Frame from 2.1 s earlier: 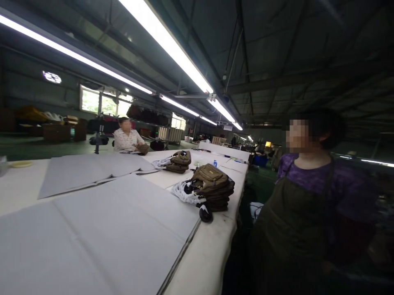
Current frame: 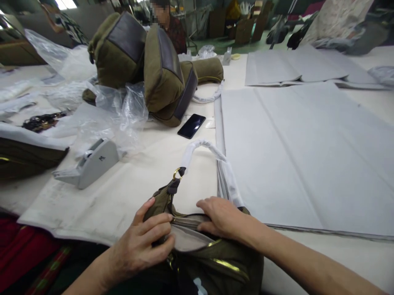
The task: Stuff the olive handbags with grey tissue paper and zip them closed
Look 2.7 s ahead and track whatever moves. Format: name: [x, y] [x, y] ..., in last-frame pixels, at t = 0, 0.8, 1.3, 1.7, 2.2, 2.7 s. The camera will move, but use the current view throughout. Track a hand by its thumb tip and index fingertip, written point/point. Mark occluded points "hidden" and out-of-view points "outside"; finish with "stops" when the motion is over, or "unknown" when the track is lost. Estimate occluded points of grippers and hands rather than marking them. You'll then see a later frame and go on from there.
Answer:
olive handbag with white-wrapped handle: [206, 254] [186, 252] [186, 250] [189, 247] [180, 236] [147, 203]
coiled black strap: [203, 287] [171, 250] [175, 230] [193, 167] [169, 181] [156, 163]
left hand: [166, 233]/[171, 241] [177, 188]/[173, 199] [165, 213]/[168, 211] [149, 231]/[153, 238] [148, 213]/[156, 220] [137, 178]/[144, 176]
right hand: [201, 226]/[202, 215] [176, 247]/[180, 213] [180, 256]/[179, 236] [196, 168]/[191, 173] [162, 192]/[164, 187] [232, 181]/[237, 169]

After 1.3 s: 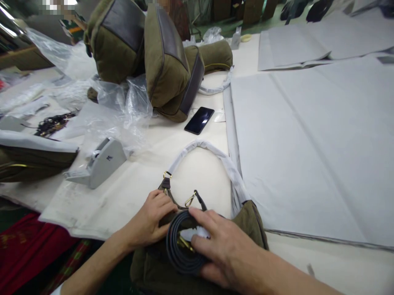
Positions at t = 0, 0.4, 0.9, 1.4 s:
olive handbag with white-wrapped handle: [200, 262] [203, 259] [193, 250] [156, 206]
coiled black strap: [187, 242] [204, 170] [177, 182] [163, 164]
left hand: [175, 219]/[178, 216] [158, 240]/[163, 248] [156, 224]/[165, 230] [144, 180]/[151, 178]
right hand: [193, 272]/[191, 247] [208, 172]/[202, 176] [171, 194]/[173, 188] [249, 183]/[253, 168]

